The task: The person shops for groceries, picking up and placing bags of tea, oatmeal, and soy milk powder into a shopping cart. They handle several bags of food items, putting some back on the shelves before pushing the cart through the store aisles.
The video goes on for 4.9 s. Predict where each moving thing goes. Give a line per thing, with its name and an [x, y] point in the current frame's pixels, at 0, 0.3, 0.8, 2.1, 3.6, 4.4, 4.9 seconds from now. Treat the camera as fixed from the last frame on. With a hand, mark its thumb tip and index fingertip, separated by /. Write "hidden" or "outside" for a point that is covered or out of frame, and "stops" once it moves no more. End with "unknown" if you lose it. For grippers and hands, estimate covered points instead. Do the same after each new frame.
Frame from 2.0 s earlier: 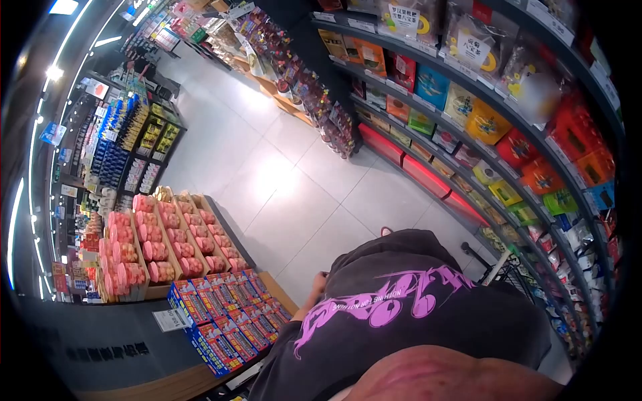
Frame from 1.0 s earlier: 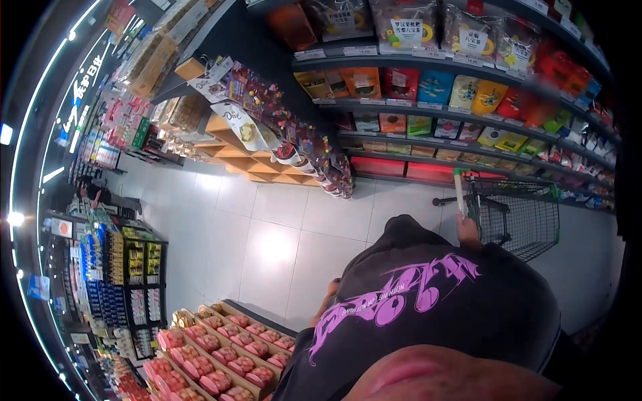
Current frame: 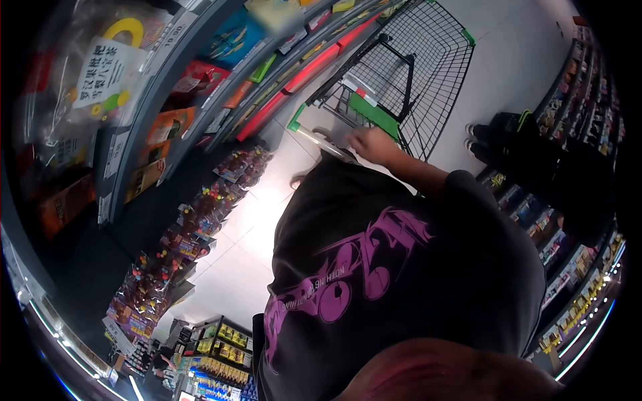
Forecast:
shopping cart with green trim: [401, 80] [395, 80] [395, 80] [395, 80] [379, 114] [389, 92] [381, 196]
clear bag of herbal tea with red tab: [361, 92] [352, 92] [353, 88] [76, 154] [88, 112] [83, 146] [136, 187]
left hand: [296, 240]/[295, 241] [292, 246]/[291, 247] [281, 252]/[281, 254] [265, 237]/[266, 236] [230, 222]/[228, 215] [76, 201]/[70, 211] [113, 270]/[90, 261]
right hand: [351, 136]/[355, 142] [356, 96]/[359, 95] [362, 98]/[363, 97] [59, 247]/[55, 241] [346, 158]/[345, 157] [359, 129]/[356, 128] [310, 214]/[311, 205]

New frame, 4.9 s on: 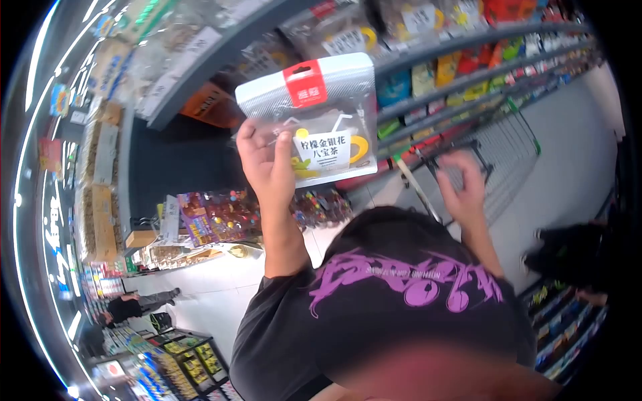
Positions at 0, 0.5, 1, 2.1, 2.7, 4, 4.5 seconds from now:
clear bag of herbal tea with red tab: [313, 122] [383, 162] [479, 166] [443, 166] stops
left hand: [283, 135]/[259, 121] [376, 152]/[363, 127] [417, 179]/[419, 158] [422, 195]/[418, 182] [348, 185]/[344, 175] [321, 63]/[282, 55] [318, 49]/[283, 52]
right hand: [439, 173]/[446, 160] [417, 141]/[416, 126] [493, 157]/[490, 159] [455, 169]/[451, 171] [439, 206]/[447, 199] [452, 216]/[453, 213] [458, 231]/[458, 237]

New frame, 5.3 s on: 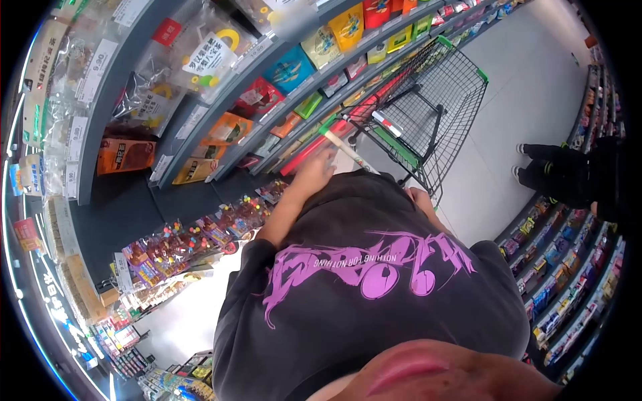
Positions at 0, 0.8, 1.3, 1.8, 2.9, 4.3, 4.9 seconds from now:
shopping cart with green trim: [421, 118] [420, 118] [421, 122] [423, 115] [423, 115] [461, 84] [493, 70]
small orange packet: [227, 130] [227, 130] [230, 135] [351, 164] [415, 140] [474, 106] [474, 106]
left hand: [336, 169]/[334, 154] [241, 137]/[204, 156] [225, 144]/[220, 146] [340, 169]/[337, 159] [324, 174]/[318, 158] [402, 125]/[406, 93] [460, 88]/[454, 69]
right hand: [406, 188]/[409, 197] [406, 187]/[410, 196] [405, 186]/[408, 191] [359, 173]/[360, 161] [426, 147]/[422, 146] [457, 172]/[455, 173] [499, 139]/[498, 142]

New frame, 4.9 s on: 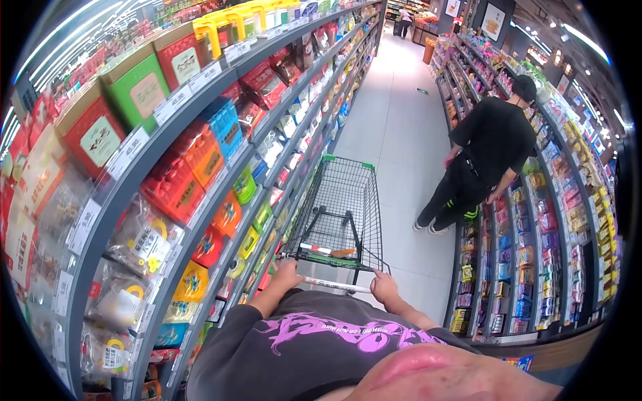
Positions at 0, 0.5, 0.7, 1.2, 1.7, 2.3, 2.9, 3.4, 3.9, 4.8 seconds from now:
shopping cart with green trim: [339, 219] [351, 191] [356, 177] [363, 153] [377, 130] [381, 110] [380, 90] [382, 80] [384, 73] [381, 73]
left hand: [310, 274]/[299, 256] [320, 74]/[294, 43] [322, 48]/[305, 27] [323, 21]/[317, 18] [366, 93]/[363, 83] [368, 133]/[359, 137] [371, 109]/[364, 112] [373, 95]/[367, 97] [371, 83]/[367, 82] [344, 55]/[335, 56]
right hand: [372, 282]/[374, 283] [362, 251]/[372, 250] [366, 239]/[376, 237] [373, 204]/[381, 204] [385, 170]/[392, 174] [394, 142]/[399, 146] [394, 115]/[398, 118] [393, 102]/[398, 106] [397, 92]/[398, 98] [395, 89]/[396, 92]

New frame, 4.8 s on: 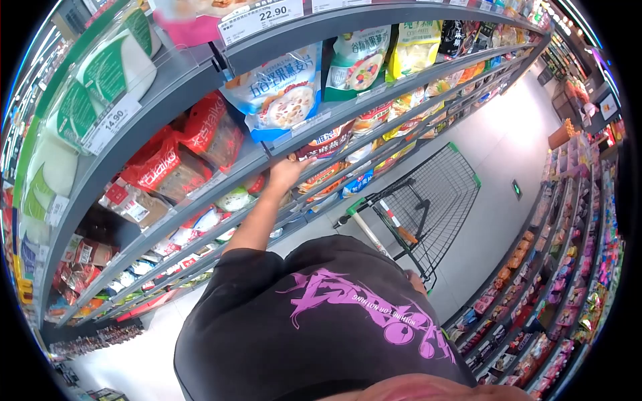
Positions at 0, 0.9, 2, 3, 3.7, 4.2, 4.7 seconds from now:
shopping cart with green trim: [421, 211] [428, 164] [456, 181] [451, 192] [448, 193] [450, 171] [450, 171]
brown and gold oatmeal bag: [323, 144] [371, 211] [420, 222] [422, 210] stops
blue and white oatmeal bag: [278, 95] [278, 95] [278, 95] [278, 95] [300, 88] [393, 192] [431, 211]
left hand: [314, 161]/[298, 149] [353, 210]/[353, 206] [392, 221]/[390, 195] [344, 110]/[300, 103] [294, 118]/[275, 112] [386, 197]/[393, 185] [399, 202]/[396, 173]
right hand: [399, 273]/[403, 271] [387, 221]/[399, 192] [436, 215]/[432, 220] [433, 234]/[432, 236] [430, 221]/[429, 218] [421, 216]/[430, 197] [461, 209]/[455, 221]

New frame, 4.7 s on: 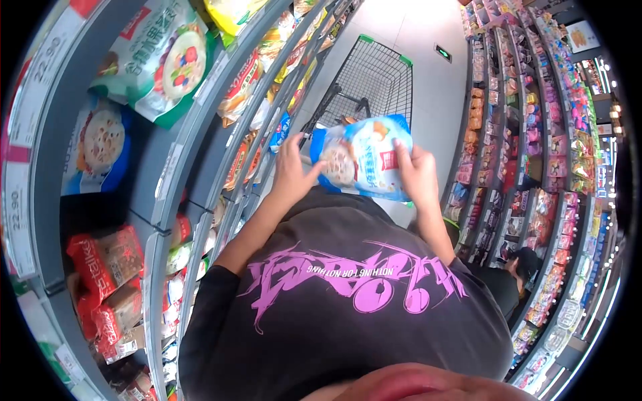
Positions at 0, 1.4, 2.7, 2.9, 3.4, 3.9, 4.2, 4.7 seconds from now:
shopping cart with green trim: [366, 95] [380, 76] [379, 65] [377, 59] [382, 42] [382, 42] [382, 42] [385, 53]
blue and white oatmeal bag: [363, 157] [383, 54] stops
yellow bag of corn drink powder: [236, 14] [236, 14] outside outside [420, 51] [448, 43] [428, 54] [402, 46]
left hand: [322, 164]/[301, 135] [342, 139]/[314, 99] outside outside [398, 64]/[403, 58] [407, 31]/[399, 24] [406, 64]/[401, 54] [358, 71]/[353, 63]
right hand: [398, 143]/[397, 157] [388, 129]/[389, 127] [399, 109]/[401, 99] [392, 74]/[391, 68] [423, 46]/[397, 40] [466, 39]/[440, 23] [454, 49]/[443, 52] [409, 58]/[407, 58]

